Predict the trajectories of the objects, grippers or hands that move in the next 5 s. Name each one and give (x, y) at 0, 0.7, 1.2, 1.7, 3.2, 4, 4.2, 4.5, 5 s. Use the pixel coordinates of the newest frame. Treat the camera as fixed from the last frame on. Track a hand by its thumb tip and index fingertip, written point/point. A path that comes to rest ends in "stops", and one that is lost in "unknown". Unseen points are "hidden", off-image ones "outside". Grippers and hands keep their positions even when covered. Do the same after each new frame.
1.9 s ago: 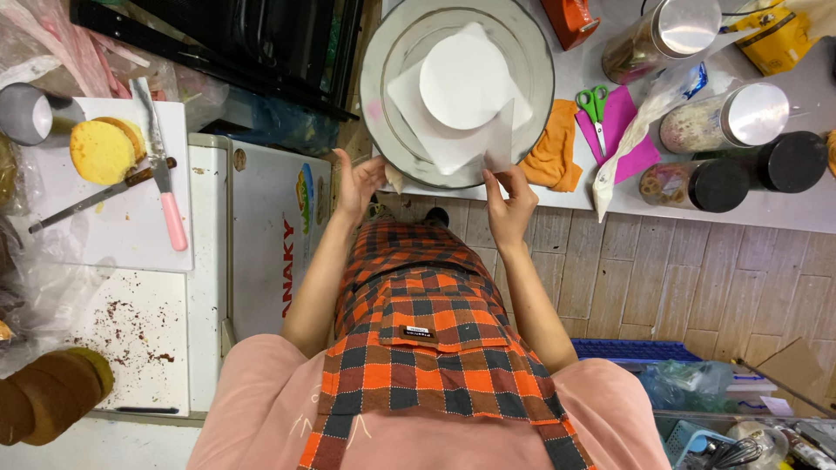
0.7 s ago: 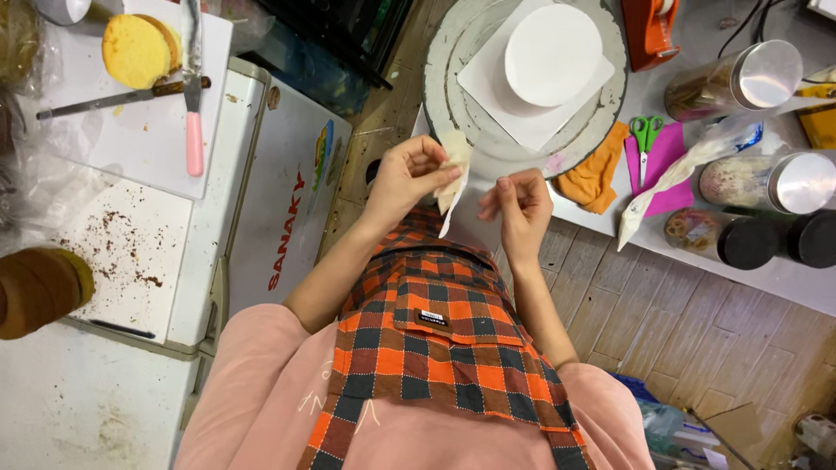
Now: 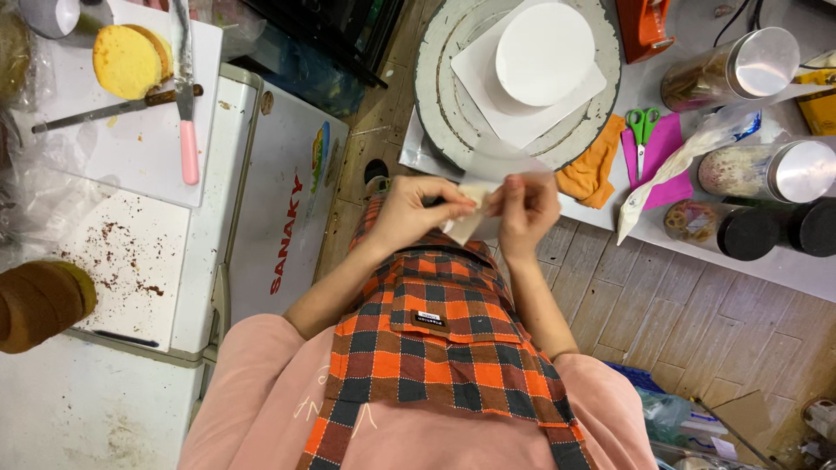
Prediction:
clear plastic scraper sheet: (500, 176) (574, 110) (544, 60) (585, 60) (606, 80) (613, 92) (556, 104) (570, 91) (541, 94)
crumpled beige tissue: (468, 211) (453, 173) (452, 180) (458, 179) (463, 187) (476, 197) (483, 197) (471, 187) (477, 194)
white frosted cake on square board: (545, 55) (545, 61) (545, 64) (553, 66) (551, 73) (556, 67) (554, 63) (556, 64) (551, 59)
left hand: (467, 206)/(469, 205) (453, 185)/(451, 180) (457, 185)/(454, 181) (460, 188)/(458, 181) (468, 194)/(465, 191) (475, 210)/(473, 208) (479, 212)/(481, 208) (467, 200)/(466, 198) (475, 210)/(474, 207)
right hand: (513, 176)/(508, 184) (590, 96)/(597, 74) (546, 70)/(559, 60) (599, 73)/(609, 61) (627, 69)/(641, 47) (629, 76)/(650, 56) (572, 78)/(586, 59) (590, 71)/(601, 55) (555, 57)/(569, 40)

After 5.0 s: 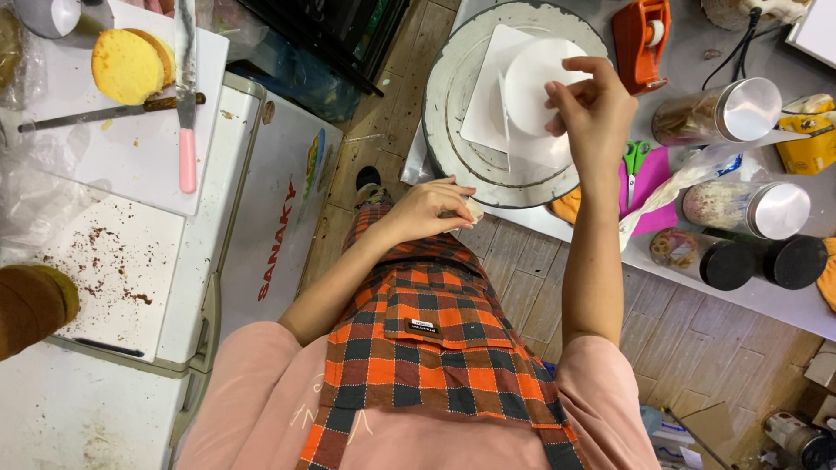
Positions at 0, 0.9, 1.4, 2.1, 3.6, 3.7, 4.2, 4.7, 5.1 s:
clear plastic scraper sheet: (538, 120) (571, 114) (536, 106) (556, 119) (546, 125) (561, 128) (484, 194) (477, 202) (466, 233)
crumpled beige tissue: (472, 211) (471, 211) (474, 212) (452, 220) (450, 207) (448, 205) (441, 151) (444, 161) (436, 208)
white frosted cake on square board: (549, 87) (544, 90) (541, 94) (541, 102) (553, 111) (546, 109) (548, 102) stops
left hand: (469, 227)/(468, 224) (468, 225)/(465, 223) (470, 227)/(469, 222) (461, 224)/(466, 158) (447, 217)/(461, 178) (445, 211)/(457, 186) (435, 145)/(427, 143) (432, 160)/(424, 154) (432, 200)/(435, 193)
right hand: (553, 86)/(566, 71) (596, 88)/(609, 72) (551, 80)/(565, 63) (580, 97)/(595, 85) (563, 102)/(579, 87) (582, 108)/(597, 93) (509, 180)/(516, 166) (494, 186)/(502, 172) (469, 204)/(474, 207)

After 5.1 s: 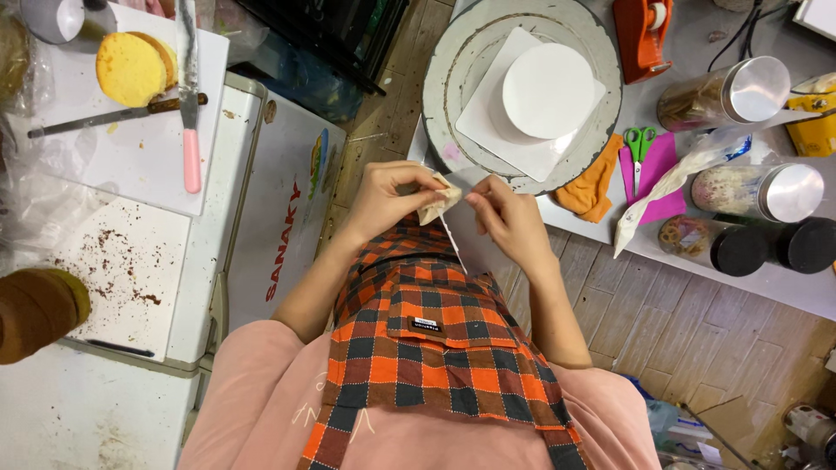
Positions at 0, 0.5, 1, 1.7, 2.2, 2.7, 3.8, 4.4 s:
clear plastic scraper sheet: (470, 225) (460, 218) (541, 153) (551, 92) (600, 101) (747, 123) (579, 107) (560, 88)
crumpled beige tissue: (440, 200) (441, 174) (495, 226) (467, 211) (466, 213) (473, 219) (458, 202) (465, 214)
white frosted cake on square board: (549, 90) (549, 90) (549, 90) (557, 84) (561, 87) (557, 79) stops
left hand: (436, 192)/(439, 185) (436, 169)/(430, 163) (486, 217)/(490, 215) (463, 214)/(463, 210) (462, 216)/(462, 212) (468, 220)/(467, 215) (459, 206)/(454, 202) (466, 219)/(464, 214)
right hand: (473, 195)/(478, 198) (485, 194)/(480, 202) (582, 148)/(569, 155) (578, 79)/(595, 36) (619, 90)/(640, 49) (834, 140)/(796, 142) (599, 94)/(606, 84) (574, 80)/(583, 68)

